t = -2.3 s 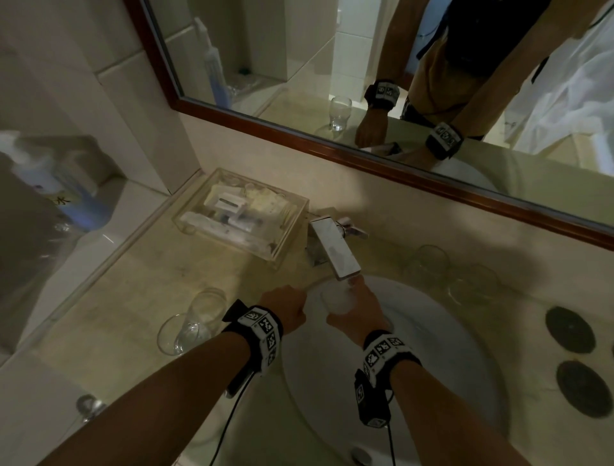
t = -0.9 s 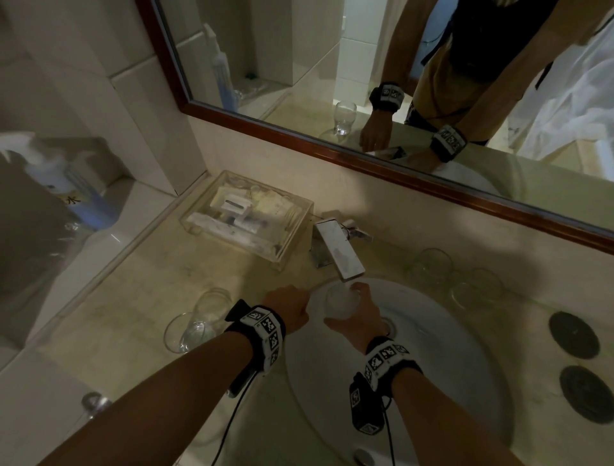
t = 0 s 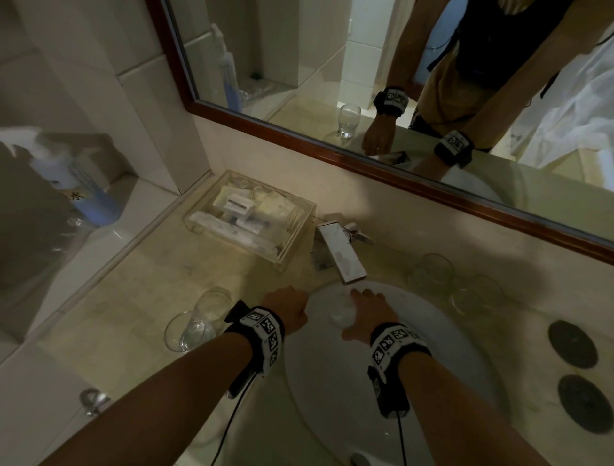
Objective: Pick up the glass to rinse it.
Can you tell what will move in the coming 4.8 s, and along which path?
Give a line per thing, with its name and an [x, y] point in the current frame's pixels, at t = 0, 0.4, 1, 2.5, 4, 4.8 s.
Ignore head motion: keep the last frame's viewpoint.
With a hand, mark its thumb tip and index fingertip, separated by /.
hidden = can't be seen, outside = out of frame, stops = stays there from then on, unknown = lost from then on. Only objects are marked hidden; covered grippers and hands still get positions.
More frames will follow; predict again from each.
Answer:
clear drinking glass: [343, 309] [348, 308] [347, 306] [342, 301] [385, 347] [516, 344]
left hand: [302, 311]/[297, 307] [294, 309]/[289, 306] [302, 309]/[298, 306] [337, 317]/[331, 314] [310, 317]/[315, 311] [361, 340]/[358, 338]
right hand: [340, 336]/[351, 291] [327, 301]/[347, 280] [324, 308]/[350, 288] [346, 326]/[353, 278] [385, 364]/[391, 327] [493, 349]/[542, 344]

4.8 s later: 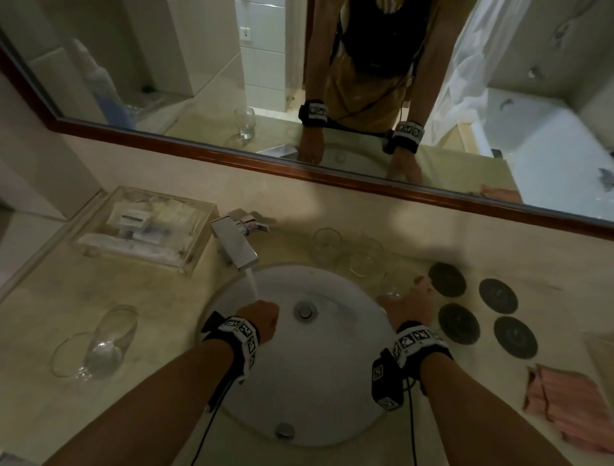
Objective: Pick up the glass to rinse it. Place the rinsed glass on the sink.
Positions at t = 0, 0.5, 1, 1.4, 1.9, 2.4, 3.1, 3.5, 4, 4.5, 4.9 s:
clear drinking glass: [400, 289] [402, 279] stops
clear drinking glass: [110, 341] [110, 341] [110, 341] [110, 341] [110, 341] [100, 354] [228, 307] [250, 292] [261, 288] stops
left hand: [271, 320]/[270, 320] [273, 315]/[272, 316] [276, 313]/[276, 312] [246, 322]/[247, 323] [130, 382]/[133, 379] [56, 404]/[61, 399] [161, 331]/[160, 331] [197, 318]/[198, 320] [200, 310]/[202, 312] [207, 306]/[208, 308] [211, 307]/[211, 308]
right hand: [380, 298]/[417, 284] [383, 283]/[417, 272] [381, 287]/[410, 264] [318, 311]/[324, 303] [166, 359]/[163, 327] [83, 385]/[91, 333] [203, 327]/[225, 298] [230, 308]/[253, 278] [238, 303]/[265, 276] [243, 304]/[268, 276] [243, 308]/[266, 283]

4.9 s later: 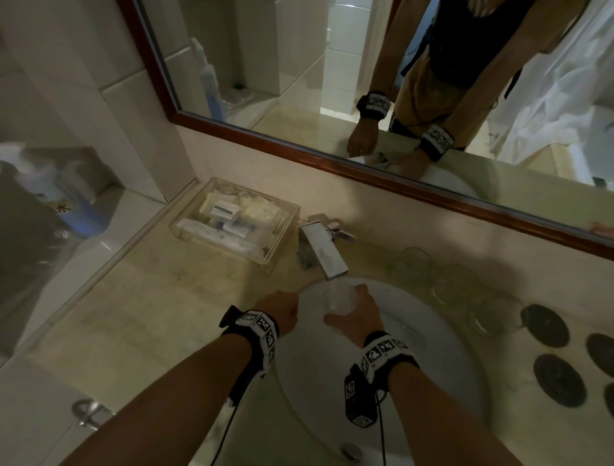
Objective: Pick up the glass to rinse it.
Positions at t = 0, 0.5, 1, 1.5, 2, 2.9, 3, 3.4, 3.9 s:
clear drinking glass: [341, 298] [334, 307] [333, 298] [335, 306] [339, 305] [338, 304] [339, 305] [340, 299] [364, 345]
left hand: [291, 310]/[290, 309] [286, 310]/[284, 313] [276, 309]/[276, 312] [275, 306]/[274, 309] [283, 307]/[282, 309] [277, 311]/[277, 314] [278, 309]/[277, 313] [285, 308]/[283, 309] [310, 319]/[309, 320]
right hand: [323, 317]/[347, 295] [328, 330]/[341, 289] [309, 313]/[335, 285] [307, 297]/[342, 288] [314, 307]/[348, 285] [325, 316]/[336, 285] [328, 319]/[334, 282] [326, 318]/[347, 288] [338, 336]/[364, 324]

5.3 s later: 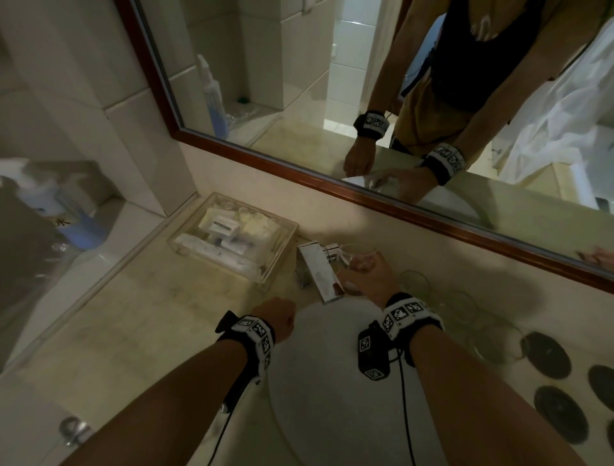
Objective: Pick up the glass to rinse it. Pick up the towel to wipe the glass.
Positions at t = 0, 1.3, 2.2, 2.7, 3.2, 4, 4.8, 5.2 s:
clear drinking glass: [356, 267] [503, 394] [535, 399] [539, 406] [539, 406] [539, 406] [534, 405] [532, 401]
pink towel: hidden outside outside outside outside outside [603, 457] outside
left hand: [287, 317]/[286, 318] [403, 373]/[395, 375] [436, 379]/[430, 379] [448, 390]/[445, 393] [476, 414]/[470, 414] [493, 410]/[484, 410] [544, 440]/[491, 371] [546, 436]/[496, 366]
right hand: [340, 272]/[355, 264] [470, 401]/[508, 380] [501, 395]/[537, 383] [516, 428]/[567, 394] outside outside outside outside

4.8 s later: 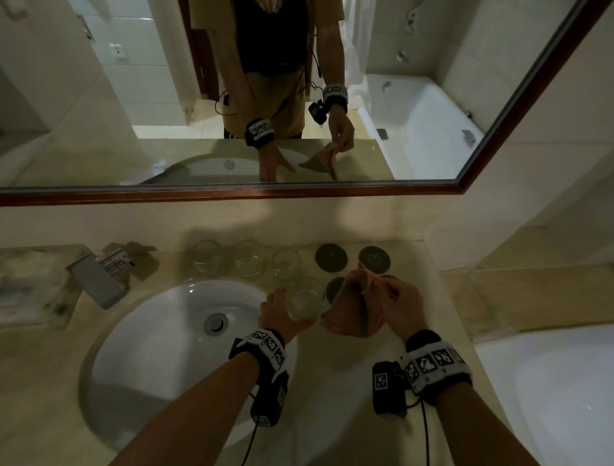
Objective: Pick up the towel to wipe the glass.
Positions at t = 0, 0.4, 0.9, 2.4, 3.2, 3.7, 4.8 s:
clear drinking glass: [305, 298] [307, 296] [308, 296] [286, 320] [272, 337] [271, 329] [261, 331]
pink towel: [355, 307] [370, 321] [366, 320] [295, 308] [283, 324] [285, 320] [275, 317]
left hand: [317, 318]/[283, 290] [322, 314]/[289, 284] [324, 313]/[300, 286] [295, 350]/[293, 287] [268, 358]/[277, 311] [276, 353]/[276, 296] [255, 357]/[265, 307]
right hand: [375, 284]/[371, 293] [383, 282]/[380, 289] [411, 285]/[404, 295] [276, 367]/[274, 339] [273, 360]/[262, 354] [265, 347]/[254, 337] [291, 346]/[258, 335]

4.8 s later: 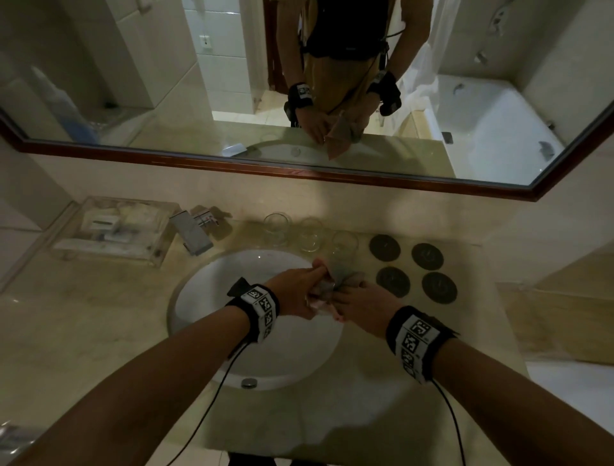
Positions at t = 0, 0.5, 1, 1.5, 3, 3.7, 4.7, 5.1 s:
clear drinking glass: [323, 293] [320, 297] [325, 301] [323, 294] [334, 284] [334, 276] [337, 286] [327, 278]
pink towel: [333, 286] [328, 291] [336, 309] [336, 298] [341, 290] [344, 282] [344, 290] [347, 276]
left hand: [315, 314]/[327, 275] [305, 320]/[322, 287] [312, 317]/[328, 279] [316, 314]/[325, 281] [332, 310]/[336, 267] [327, 298]/[328, 257] [329, 307]/[338, 268] [325, 300]/[323, 254]
right hand: [349, 311]/[320, 296] [344, 318]/[315, 302] [338, 327]/[314, 312] [350, 310]/[325, 297] [330, 301]/[321, 289] [330, 284]/[321, 275] [330, 292]/[331, 295] [332, 267]/[336, 281]

